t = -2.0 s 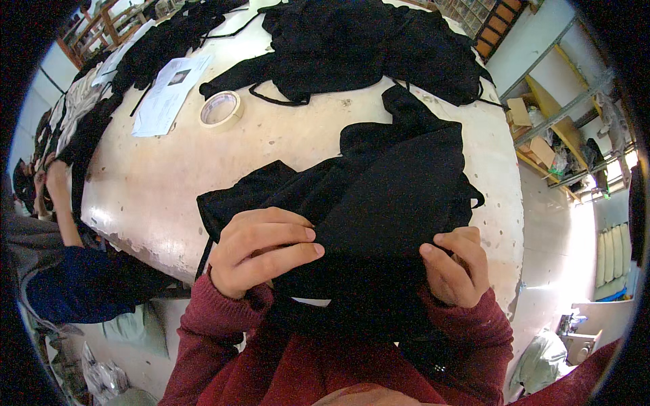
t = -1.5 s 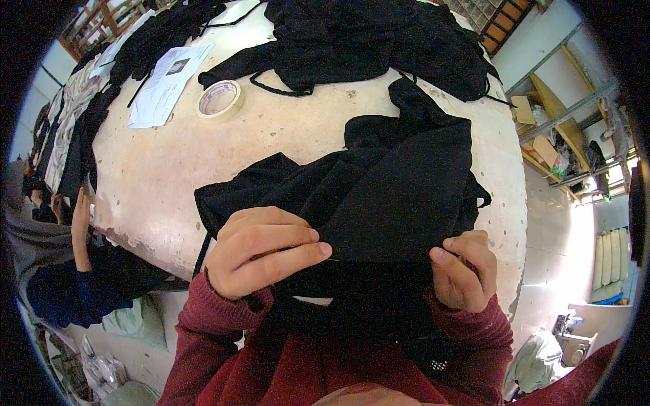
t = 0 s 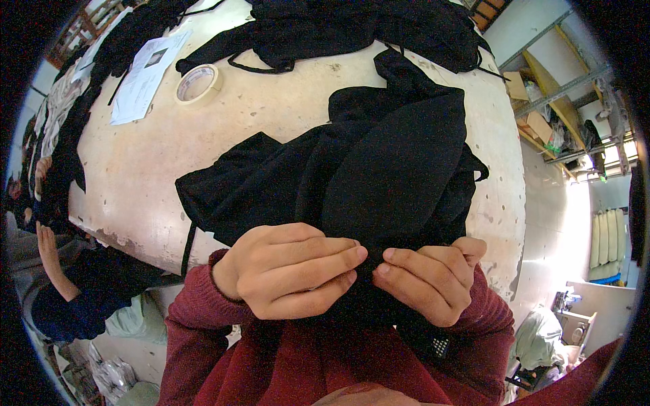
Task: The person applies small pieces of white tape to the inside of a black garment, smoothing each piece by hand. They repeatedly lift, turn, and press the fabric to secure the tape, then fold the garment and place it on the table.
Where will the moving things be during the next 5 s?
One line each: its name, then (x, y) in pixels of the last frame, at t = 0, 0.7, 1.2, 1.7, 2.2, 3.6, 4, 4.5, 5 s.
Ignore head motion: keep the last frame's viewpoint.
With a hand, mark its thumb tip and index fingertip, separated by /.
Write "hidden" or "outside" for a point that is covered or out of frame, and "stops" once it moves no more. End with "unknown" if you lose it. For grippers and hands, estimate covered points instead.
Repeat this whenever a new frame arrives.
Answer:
black garment with straps: (355, 193) (358, 188) (355, 189) (362, 222) (299, 274) (311, 221) (316, 218) (331, 215) (342, 219)
left hand: (338, 278)/(344, 276) (300, 260)/(295, 263) (148, 174)/(142, 186) (156, 107)/(154, 79) unknown
right hand: (379, 276)/(383, 270) (417, 244)/(422, 225) (443, 213)/(457, 186) (488, 170)/(499, 127) (408, 83)/(435, 16) (375, 273)/(373, 268) (382, 277)/(378, 268) (378, 280)/(400, 253) (379, 283)/(413, 257)

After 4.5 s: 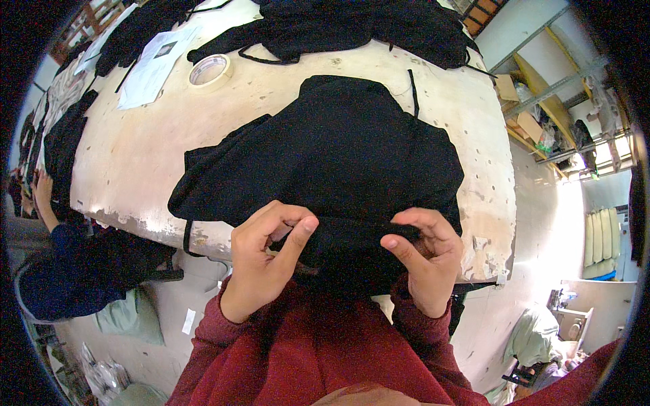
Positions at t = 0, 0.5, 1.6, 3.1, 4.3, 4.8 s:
black garment with straps: (335, 178) (347, 177) (323, 198) (330, 183) (326, 184) (333, 185)
left hand: (310, 223)/(306, 223) (311, 236)/(302, 227) (157, 374)/(157, 343) (176, 220)/(160, 190) (181, 224)/(158, 188) (273, 228)/(260, 198)
right hand: (380, 240)/(399, 212) (382, 239)/(412, 211) (352, 252)/(347, 230) (499, 195)/(504, 180) (496, 197)/(499, 183) (291, 291)/(279, 269)

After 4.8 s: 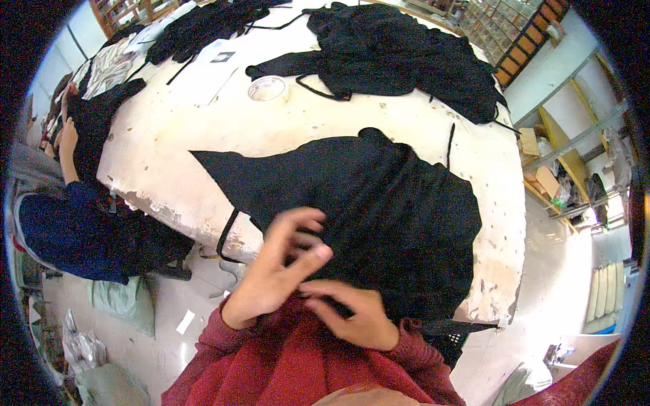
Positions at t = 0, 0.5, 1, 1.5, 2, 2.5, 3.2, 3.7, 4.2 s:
black garment with straps: (371, 218) (376, 221) (415, 209) (335, 66) (436, 37) (387, 122) (383, 186) (378, 191) (362, 188)
left hand: (313, 247)/(304, 218) (370, 264)/(354, 223) (402, 92)/(376, 44) unknown
right hand: (316, 306)/(310, 285) (432, 174)/(425, 157) (431, 49)/(434, 36) (520, 74)/(522, 65) unknown

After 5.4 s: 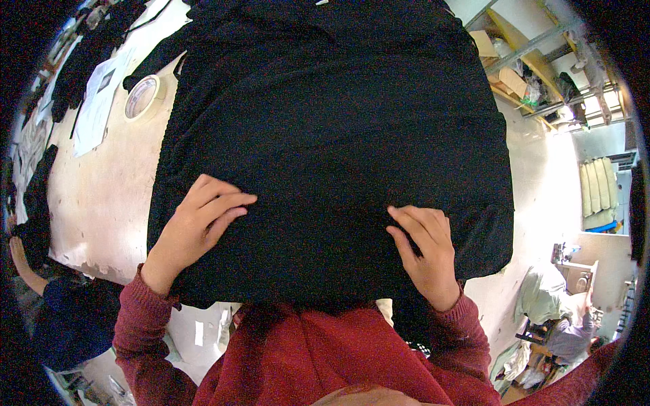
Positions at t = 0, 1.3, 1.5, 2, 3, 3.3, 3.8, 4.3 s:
black garment with straps: (330, 152) (361, 173) (362, 179) (377, 174) (384, 174) (387, 175) (394, 181) (392, 172)
left hand: (237, 215)/(251, 200) (236, 257)/(233, 221) (209, 246)/(204, 212) (270, 230)/(277, 210) (372, 225)/(370, 226) (369, 220)/(366, 215) (362, 214)/(358, 210) (333, 209)/(327, 208)
right hand: (393, 233)/(393, 209) (431, 253)/(443, 225) (439, 252)/(447, 225) (452, 248)/(458, 232) (457, 229)/(471, 207) (477, 230)/(480, 220) (483, 219)/(494, 210) (478, 226)/(488, 216)

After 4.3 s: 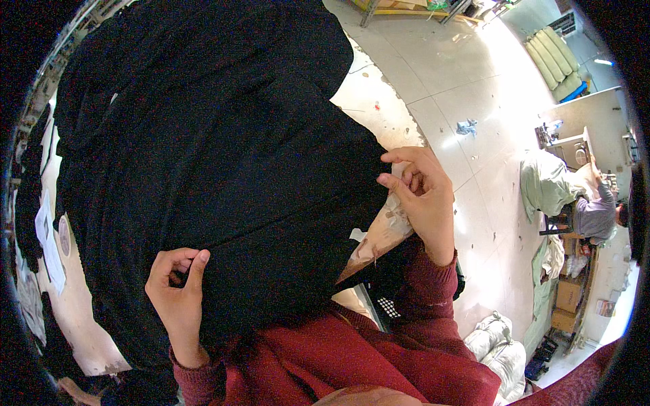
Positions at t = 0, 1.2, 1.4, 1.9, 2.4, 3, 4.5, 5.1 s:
black garment with straps: (223, 193) (191, 207) (227, 191) (210, 203) (213, 208) (169, 237) (169, 259) (160, 270)
left hand: (202, 254)/(195, 256) (127, 304)/(113, 284) (120, 304)/(110, 285) (126, 314)/(121, 311) (114, 317)/(111, 314) (121, 308)/(104, 316) (110, 326)/(104, 323) (127, 331)/(108, 314)
right hand: (383, 178)/(390, 160) (424, 164)/(427, 135) (458, 163)/(455, 148) (424, 164)/(420, 146) (420, 167)/(424, 137) (429, 134)/(438, 127) (434, 144)/(442, 125) (339, 190)/(339, 148)

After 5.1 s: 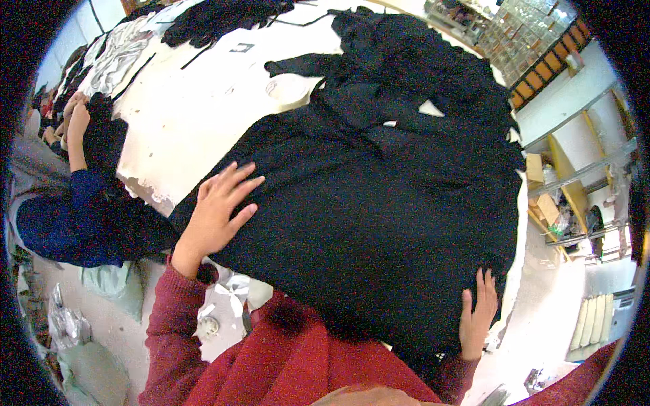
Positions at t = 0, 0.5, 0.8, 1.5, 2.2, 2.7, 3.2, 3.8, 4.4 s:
black garment with straps: (361, 228) (364, 214) (356, 208) (343, 186) (350, 191) (332, 184) (332, 178) (345, 198) (329, 193)
left hand: (241, 207)/(248, 177) (264, 161)/(264, 147) (268, 156)/(264, 150) (267, 162)/(259, 124) (260, 176)/(263, 155) (250, 201)/(236, 160) (251, 205)/(236, 157) (234, 212)/(234, 185) (254, 173)/(255, 164)
right hand: (473, 298)/(488, 281) (465, 229)/(471, 215) (473, 159)/(471, 170) (451, 182)/(455, 162) (413, 213)/(412, 198) (399, 218)/(416, 211) (423, 19)/(425, 13) (492, 212)/(492, 210) (386, 164)/(388, 153)

